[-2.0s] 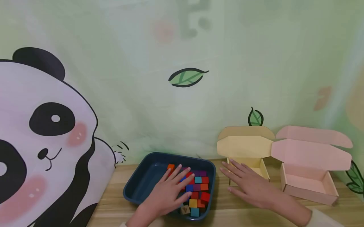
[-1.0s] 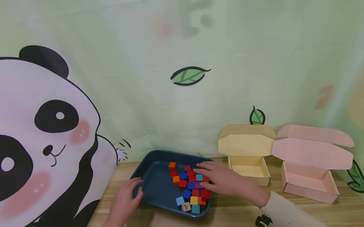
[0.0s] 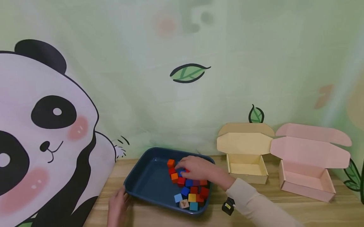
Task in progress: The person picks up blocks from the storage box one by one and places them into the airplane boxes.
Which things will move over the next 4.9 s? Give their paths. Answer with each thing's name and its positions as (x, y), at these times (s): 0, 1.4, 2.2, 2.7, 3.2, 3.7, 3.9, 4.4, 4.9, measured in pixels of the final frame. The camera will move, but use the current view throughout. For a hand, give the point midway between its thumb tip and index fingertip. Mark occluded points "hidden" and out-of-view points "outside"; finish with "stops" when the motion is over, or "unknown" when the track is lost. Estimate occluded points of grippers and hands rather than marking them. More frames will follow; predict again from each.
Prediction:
red wooden cube: (172, 171) (172, 171) (171, 169) (172, 169) (172, 168) (178, 163) (185, 163) (203, 162) (229, 163)
right hand: (177, 167) (171, 161) (168, 166) (167, 171) (168, 162) (175, 158) (182, 159) (198, 158) (222, 158)

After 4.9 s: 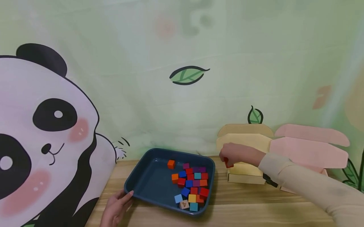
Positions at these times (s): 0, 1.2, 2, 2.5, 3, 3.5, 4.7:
red wooden cube: (229, 163) (238, 164) (235, 173) (234, 167) (233, 169) stops
right hand: (222, 158) (229, 158) (228, 167) (227, 162) unknown

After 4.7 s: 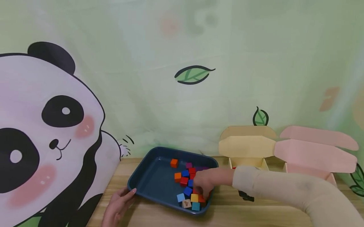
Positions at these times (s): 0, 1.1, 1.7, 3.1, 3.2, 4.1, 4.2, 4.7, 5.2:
red wooden cube: hidden (203, 184) (208, 176) (241, 164) (242, 164) (246, 167) (246, 167) (243, 172) (242, 174)
right hand: (199, 190) (200, 180) (204, 172) (232, 158) (233, 158) (239, 161) (238, 162) (235, 165) (235, 166)

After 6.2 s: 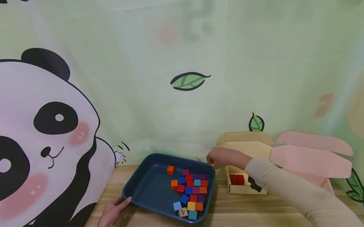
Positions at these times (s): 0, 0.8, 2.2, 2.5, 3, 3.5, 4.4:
red wooden cube: (189, 178) (189, 178) (189, 178) (189, 177) (192, 174) (197, 171) (217, 166)
right hand: (208, 163) (185, 173) (185, 173) (185, 172) (190, 172) (194, 168) (212, 162)

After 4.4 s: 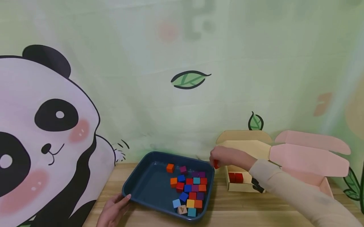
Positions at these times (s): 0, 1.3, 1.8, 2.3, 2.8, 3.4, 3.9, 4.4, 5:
red wooden cube: (217, 164) (243, 169) (248, 174) stops
red wooden cube: (180, 187) (180, 187) (180, 187) (180, 187) (180, 187) (180, 187) (180, 187) (180, 187) (182, 177)
right hand: (211, 161) (234, 166) (238, 169) (238, 171) (229, 166) (194, 173) (176, 179) (175, 182) (179, 172)

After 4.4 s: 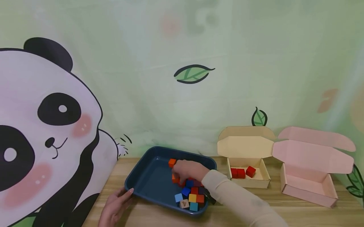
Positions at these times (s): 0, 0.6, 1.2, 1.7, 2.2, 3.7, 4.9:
red wooden cube: (182, 182) (184, 172) (219, 164) (247, 163) (254, 166) (255, 171) hidden
right hand: (177, 177) (181, 168) (214, 160) (240, 159) (246, 161) (247, 165) (211, 164)

